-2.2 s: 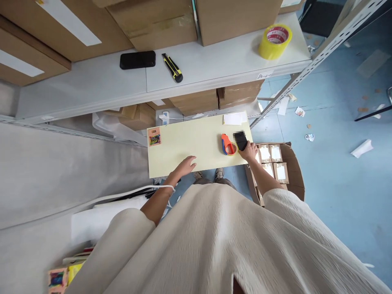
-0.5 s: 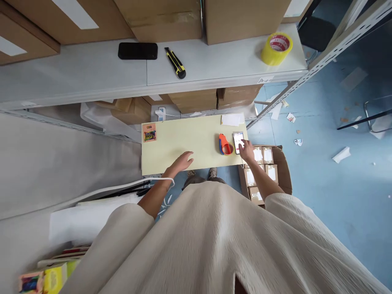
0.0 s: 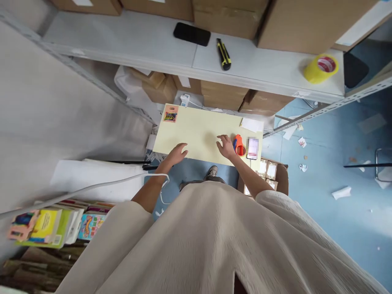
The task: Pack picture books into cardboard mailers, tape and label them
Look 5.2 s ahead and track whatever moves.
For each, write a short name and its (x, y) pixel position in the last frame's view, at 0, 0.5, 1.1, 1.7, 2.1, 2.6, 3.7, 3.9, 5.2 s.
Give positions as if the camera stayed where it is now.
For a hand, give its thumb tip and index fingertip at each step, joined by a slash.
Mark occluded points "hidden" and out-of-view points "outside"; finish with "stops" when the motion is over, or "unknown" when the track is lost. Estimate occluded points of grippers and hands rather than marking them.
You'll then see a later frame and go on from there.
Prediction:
translucent white foam sheet: hidden hidden hidden (107, 182) (105, 182) (100, 185) (180, 146) (185, 142) (189, 141)
left hand: (187, 151)/(188, 145) (147, 182)/(148, 172) (105, 233)/(104, 222) (126, 210)/(125, 200) (139, 194)/(140, 188) (139, 195)/(140, 189) (176, 157)/(178, 148) (181, 155)/(183, 148) (175, 132)/(177, 129)
right hand: (217, 143)/(215, 138) (169, 161)/(168, 157) (113, 205)/(113, 200) (134, 180)/(135, 175) (138, 173)/(139, 170) (127, 177)/(130, 175) (198, 139)/(195, 138) (206, 138)/(203, 136) (201, 150)/(201, 145)

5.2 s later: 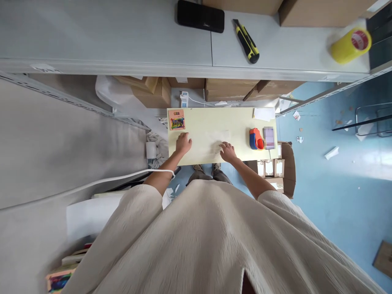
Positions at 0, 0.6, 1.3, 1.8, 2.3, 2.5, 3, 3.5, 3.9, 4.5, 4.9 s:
small pink picture book: (177, 120) (176, 120) (179, 120) (209, 137) (215, 145) (215, 145) (216, 145) (216, 145) (215, 145) stops
left hand: (189, 140)/(189, 134) (175, 128)/(169, 126) (174, 128)/(174, 128) (205, 142)/(200, 143) (208, 154)/(210, 144) (209, 157)/(212, 146) (210, 153)/(213, 145) (213, 155)/(216, 144) (214, 156)/(222, 147) (212, 153)/(215, 144) (207, 154)/(210, 144)
right hand: (221, 151)/(218, 146) (219, 154)/(218, 148) (220, 153)/(218, 148) (216, 142)/(215, 141) (219, 149)/(217, 148) (222, 148)/(221, 146) (226, 148)/(227, 146) (227, 148)/(227, 146) (228, 149)/(227, 145) (225, 148)/(224, 144) (215, 150)/(213, 145)

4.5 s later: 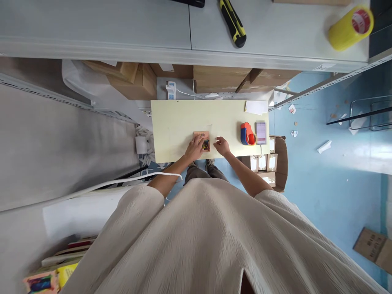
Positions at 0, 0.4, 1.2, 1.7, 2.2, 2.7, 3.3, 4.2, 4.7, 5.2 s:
small pink picture book: (202, 141) (201, 142) (201, 141) (198, 138) (188, 142) (188, 141) (181, 138) (176, 138) (169, 131) (164, 120)
translucent white foam sheet: (195, 140) (201, 137) (202, 139) (197, 137) (188, 140) (188, 139) (181, 136) (176, 136) (168, 129) (163, 119)
left hand: (201, 150)/(204, 139) (196, 150)/(199, 139) (200, 149)/(202, 140) (204, 144)/(201, 142) (184, 144)/(186, 143) (184, 148)/(184, 142) (181, 140)/(180, 140) (174, 148)/(174, 140) (171, 146)/(172, 138) (165, 134)/(165, 128)
right hand: (215, 144)/(214, 140) (204, 146)/(202, 141) (209, 144)/(209, 142) (203, 136)/(204, 141) (193, 142)/(194, 144) (194, 144)/(196, 141) (190, 135)/(188, 139) unknown

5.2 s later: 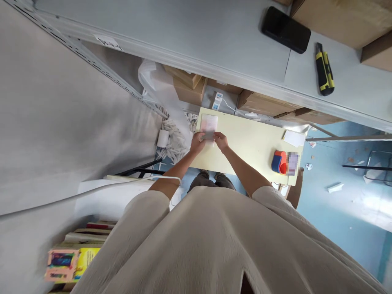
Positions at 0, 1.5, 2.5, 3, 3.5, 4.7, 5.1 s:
left hand: (204, 140)/(205, 135) (210, 180)/(209, 173) (150, 289)/(145, 283) outside outside outside outside

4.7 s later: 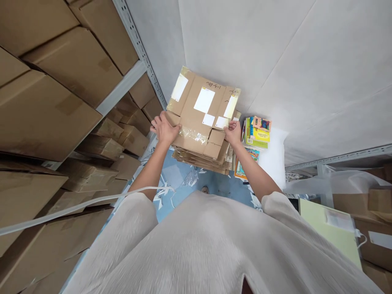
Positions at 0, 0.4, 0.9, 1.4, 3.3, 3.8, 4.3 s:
cardboard mailer box with white labels: (201, 114) (215, 105) (274, 122) (333, 198) (320, 238) (317, 241) (330, 245)
left hand: (180, 126)/(164, 111) (191, 118)/(176, 100) (238, 121)/(241, 102) (309, 171)/(320, 162) (315, 214)/(317, 213) (308, 215)/(307, 209) (321, 213)/(321, 209)
right hand: (224, 127)/(230, 124) (237, 125)/(245, 121) (286, 151)/(296, 152) (333, 232)/(343, 236) unknown

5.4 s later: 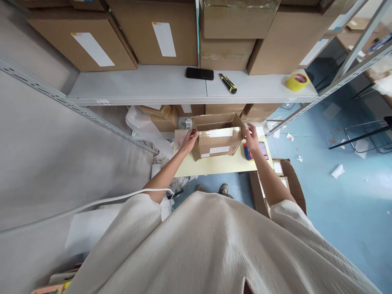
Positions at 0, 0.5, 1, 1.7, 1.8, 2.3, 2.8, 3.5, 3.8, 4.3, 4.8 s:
cardboard mailer box with white labels: (217, 137) (213, 135) (215, 138) (217, 145) (217, 146) (217, 149) (216, 149) (216, 148) (217, 150) stops
left hand: (197, 132)/(196, 129) (194, 128)/(195, 127) (195, 128)/(196, 129) (202, 146)/(197, 136) (203, 147)/(195, 136) (209, 159)/(200, 136) (208, 162)/(205, 146) (208, 152)/(202, 143) (210, 153)/(202, 142) (211, 160)/(202, 140) (207, 150)/(198, 137)
right hand: (245, 128)/(245, 125) (227, 127)/(229, 122) (232, 123)/(236, 129) (236, 146)/(235, 134) (236, 144)/(235, 137) (235, 145)/(231, 139) (230, 145)/(228, 134) (228, 148)/(231, 146) (228, 148)/(232, 148) (235, 151)/(237, 138) (234, 146)/(232, 138)

